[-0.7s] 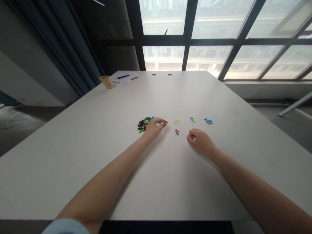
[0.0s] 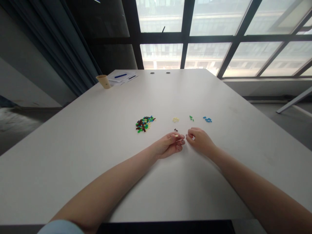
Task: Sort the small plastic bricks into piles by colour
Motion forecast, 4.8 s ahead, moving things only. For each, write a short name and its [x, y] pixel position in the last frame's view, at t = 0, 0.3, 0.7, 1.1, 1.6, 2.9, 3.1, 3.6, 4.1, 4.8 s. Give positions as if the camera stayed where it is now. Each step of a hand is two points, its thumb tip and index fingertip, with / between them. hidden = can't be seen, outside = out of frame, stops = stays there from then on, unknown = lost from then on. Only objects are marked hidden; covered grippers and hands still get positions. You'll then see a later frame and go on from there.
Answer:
small pale yellow brick: [176, 136] [176, 135] [180, 137] [177, 135] [172, 117] hidden hidden hidden hidden hidden
small pale yellow brick: hidden hidden hidden hidden hidden hidden hidden [174, 130] [176, 134] [179, 139]
left hand: [177, 136]/[178, 138] [176, 133]/[177, 136] [181, 138]/[183, 138] [177, 134]/[179, 137] [181, 139]/[178, 144] [154, 122]/[156, 122] [157, 123]/[157, 125] [175, 130]/[176, 129] [179, 138]/[180, 139] [181, 141]/[181, 143]
right hand: [188, 135]/[193, 139] [188, 135]/[193, 139] [185, 136]/[182, 135] [180, 136]/[177, 137] [173, 116]/[172, 117] [185, 136]/[190, 141] [187, 136]/[192, 140] [188, 135]/[193, 140] [188, 135]/[192, 140] [183, 142]/[180, 143]

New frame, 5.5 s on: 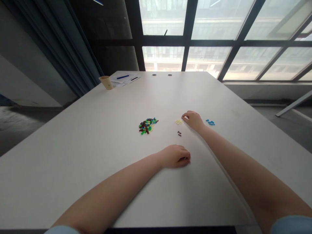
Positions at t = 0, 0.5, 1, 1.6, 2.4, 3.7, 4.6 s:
long green brick: hidden hidden hidden hidden [178, 129] [195, 124] [197, 124]
left hand: [191, 164]/[189, 165] [189, 164]/[188, 165] [153, 121]/[155, 119] [156, 120]/[158, 121] [176, 127]/[174, 131] [188, 138]/[185, 139] [162, 125]/[164, 126]
right hand: [184, 117]/[182, 119] [185, 117]/[182, 119] [184, 138]/[190, 144] [190, 138]/[198, 143] [191, 139]/[198, 143] [198, 127]/[196, 126] [199, 126]/[199, 129]

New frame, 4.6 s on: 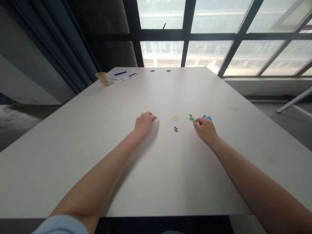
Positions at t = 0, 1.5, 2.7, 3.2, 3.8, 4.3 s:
small pale yellow brick: hidden [172, 126] [177, 136] [181, 120] [180, 119] hidden
left hand: [156, 120]/[159, 122] [173, 129]/[172, 125] [179, 136]/[178, 137] [180, 140]/[178, 147] [181, 153]/[174, 156] [141, 117]/[144, 118]
right hand: [194, 121]/[194, 125] [190, 126]/[190, 130] [179, 138]/[175, 134] [182, 121]/[180, 120] [181, 118]/[180, 118] [183, 131]/[189, 136]

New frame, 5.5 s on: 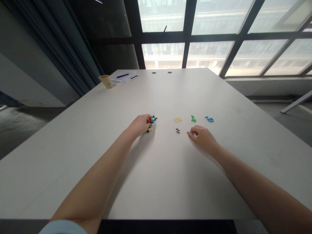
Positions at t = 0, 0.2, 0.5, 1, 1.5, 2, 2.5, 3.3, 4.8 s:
long dark brown brick: [149, 122] [167, 119] [184, 127] [183, 129] [179, 133] stops
left hand: [150, 125]/[153, 123] [165, 121]/[167, 119] [182, 131]/[176, 118] [181, 132]/[174, 121] [179, 135]/[173, 128] [149, 124]/[150, 122] [147, 130]/[147, 128] [159, 124]/[157, 125] [180, 147]/[188, 147]
right hand: [189, 132]/[194, 138] [189, 133]/[194, 138] [189, 132]/[195, 138] [189, 131]/[190, 134] [184, 135]/[182, 134] [183, 137]/[182, 138] [182, 138]/[182, 140] [184, 136]/[182, 138] [187, 133]/[185, 135]

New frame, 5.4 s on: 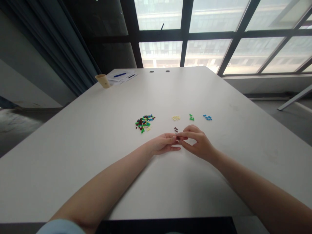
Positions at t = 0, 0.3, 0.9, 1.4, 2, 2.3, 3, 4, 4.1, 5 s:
short dark brown brick: [178, 138] [178, 137] [179, 131] stops
short dark brown brick: hidden hidden hidden hidden hidden [146, 124] [172, 133] [176, 138] [176, 138] [174, 131]
left hand: [177, 138]/[183, 139] [178, 137]/[184, 139] [140, 113]/[140, 110] [145, 125]/[146, 125] [145, 127]/[146, 127] [145, 128]/[147, 127] [175, 137]/[172, 133] [177, 143]/[175, 138] [178, 143]/[175, 139] [153, 118]/[156, 121]
right hand: [180, 140]/[176, 137] [180, 139]/[177, 137] [181, 130]/[179, 129] [183, 136]/[192, 141] [184, 136]/[192, 141] [183, 137]/[191, 141] [183, 137]/[192, 141] [184, 134]/[188, 139] [185, 136]/[186, 137] [175, 131]/[174, 130]

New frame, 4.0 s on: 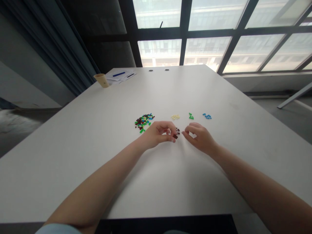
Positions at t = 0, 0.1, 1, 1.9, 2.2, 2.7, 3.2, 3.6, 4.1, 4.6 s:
short dark brown brick: [175, 136] [176, 137] [174, 130] stops
small pale yellow brick: hidden hidden hidden hidden hidden hidden [182, 148] [182, 151] [178, 145] [177, 142]
left hand: [177, 141]/[175, 136] [178, 142]/[175, 137] [153, 117]/[156, 120] [147, 119]/[150, 118] [153, 126]/[152, 126] [165, 125]/[166, 123] [183, 148]/[179, 140] [183, 150]/[179, 142] [180, 145]/[176, 138] [179, 143]/[175, 136]
right hand: [184, 133]/[188, 138] [185, 135]/[186, 136] [175, 130]/[174, 129] [189, 131]/[198, 135] [190, 130]/[199, 135] [191, 132]/[200, 136] [188, 134]/[198, 138] [188, 134]/[197, 138] [187, 140]/[184, 139] [180, 143]/[177, 146]

